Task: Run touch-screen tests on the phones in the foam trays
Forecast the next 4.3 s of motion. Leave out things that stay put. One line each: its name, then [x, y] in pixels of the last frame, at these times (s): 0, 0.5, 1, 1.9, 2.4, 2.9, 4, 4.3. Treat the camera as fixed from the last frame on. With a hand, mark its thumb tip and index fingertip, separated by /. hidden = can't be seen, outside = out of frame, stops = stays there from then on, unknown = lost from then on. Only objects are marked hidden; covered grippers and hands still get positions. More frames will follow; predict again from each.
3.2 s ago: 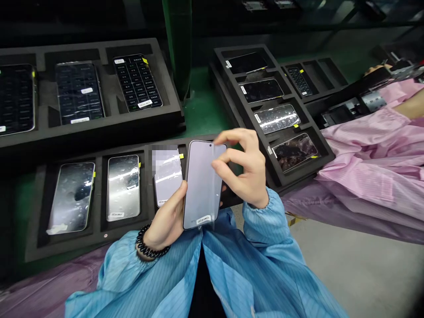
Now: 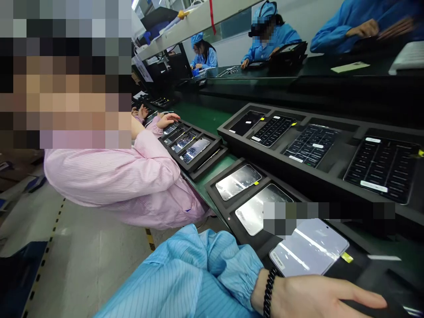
smartphone with lilac screen: [309, 249] [309, 249] [309, 249] [309, 249] [309, 249] [309, 249] [293, 238] [286, 253]

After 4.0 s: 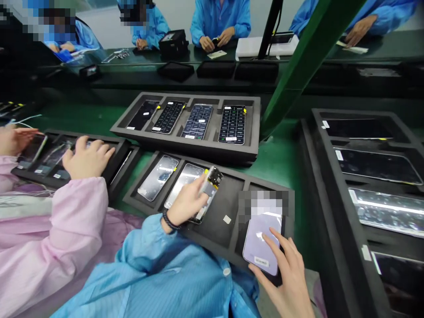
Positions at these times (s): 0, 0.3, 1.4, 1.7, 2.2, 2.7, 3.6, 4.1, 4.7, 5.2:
smartphone with lilac screen: [263, 237] [262, 226] [261, 220] stops
smartphone with lilac screen: [206, 193] [200, 207] [210, 235] [211, 243] [221, 247] [230, 243] [232, 243] [208, 210] [221, 204] [221, 204]
clear film with yellow tab: [263, 237] [262, 226] [261, 221] stops
clear film with yellow tab: hidden hidden [210, 235] [202, 246] [220, 244] [207, 199] [217, 178] [208, 210] [221, 204] [221, 204]
left hand: [209, 197]/[213, 174] [196, 182]/[213, 186] [192, 207]/[218, 219] [197, 212]/[231, 244] [224, 212]/[242, 211] [213, 194]/[249, 210] [208, 198]/[240, 211] [194, 189]/[215, 189] [174, 216]/[189, 209] [189, 252]/[206, 223]
right hand: [253, 262]/[261, 237] [262, 245]/[275, 224] [214, 250]/[216, 260] [207, 284]/[220, 288] [219, 215]/[229, 222] [259, 194]/[244, 188] [224, 199]/[226, 189] [330, 253]/[310, 239] [260, 273]/[252, 253] [249, 265]/[248, 243]

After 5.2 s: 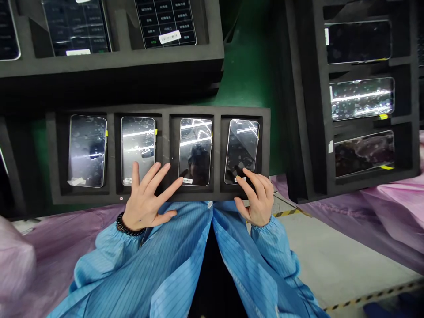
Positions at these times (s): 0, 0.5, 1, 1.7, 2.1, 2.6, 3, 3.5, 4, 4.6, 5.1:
left hand: [177, 211]/[184, 180] [178, 212]/[184, 180] [178, 212]/[184, 181] [178, 213]/[183, 179] [179, 210]/[184, 179] [180, 208]/[184, 179] [178, 208]/[181, 181] [169, 189]/[170, 159] [192, 168]/[203, 148] [194, 163]/[206, 145] [196, 165]/[206, 142]
right hand: [236, 193]/[232, 177] [236, 194]/[237, 176] [237, 194]/[238, 177] [238, 196]/[244, 178] [240, 197]/[243, 178] [240, 197]/[245, 178] [239, 197]/[250, 177] [258, 169]/[259, 151] [260, 163]/[256, 152] [260, 164]/[253, 154] [260, 165]/[258, 149]

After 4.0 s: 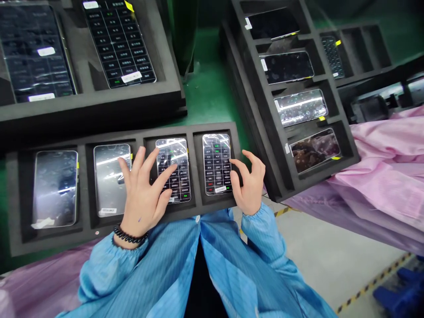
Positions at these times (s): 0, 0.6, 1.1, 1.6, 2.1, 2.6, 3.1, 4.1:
left hand: [168, 186]/[177, 165] [171, 180]/[181, 162] [172, 182]/[179, 159] [14, 186]/outside [56, 219]/[24, 215] [107, 198]/[53, 180] [102, 192]/[45, 181] [70, 272]/[62, 246]
right hand: [233, 171]/[229, 161] [233, 171]/[227, 163] [233, 172]/[230, 158] [228, 184]/[231, 166] [194, 173]/[184, 162] [162, 178]/[154, 175] [164, 178]/[148, 172] [153, 194]/[141, 186]

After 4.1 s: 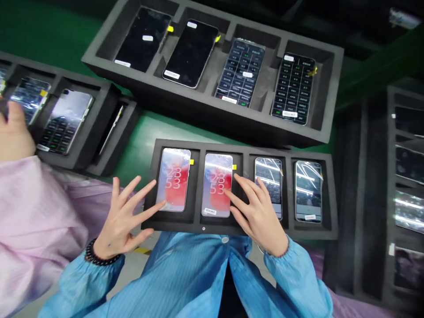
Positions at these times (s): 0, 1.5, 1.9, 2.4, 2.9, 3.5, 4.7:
left hand: [152, 224]/[166, 202] [164, 193]/[174, 173] [159, 189]/[172, 163] [169, 183]/[176, 158] [157, 185]/[162, 156] [164, 172]/[166, 151] [162, 188]/[172, 168]
right hand: [233, 204]/[225, 190] [224, 186]/[221, 174] [227, 185]/[221, 178] [222, 178]/[218, 166] [239, 184]/[232, 173] [214, 171]/[212, 156] [216, 187]/[214, 174]

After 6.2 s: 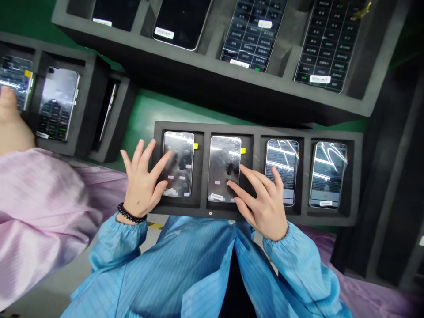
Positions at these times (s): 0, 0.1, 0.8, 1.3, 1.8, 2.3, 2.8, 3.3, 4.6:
left hand: [168, 180]/[173, 153] [163, 187]/[172, 160] [178, 198]/[187, 169] [166, 208]/[175, 179] [155, 219]/[165, 192] [165, 226]/[177, 197] [163, 212]/[170, 178] [162, 226]/[175, 197] [187, 158]/[192, 135]
right hand: [236, 193]/[229, 183] [236, 193]/[230, 183] [232, 198]/[226, 186] [238, 209]/[229, 200] [230, 213]/[223, 203] [210, 215]/[205, 204] [212, 212]/[207, 199] [231, 210]/[222, 197] [220, 155]/[216, 144]

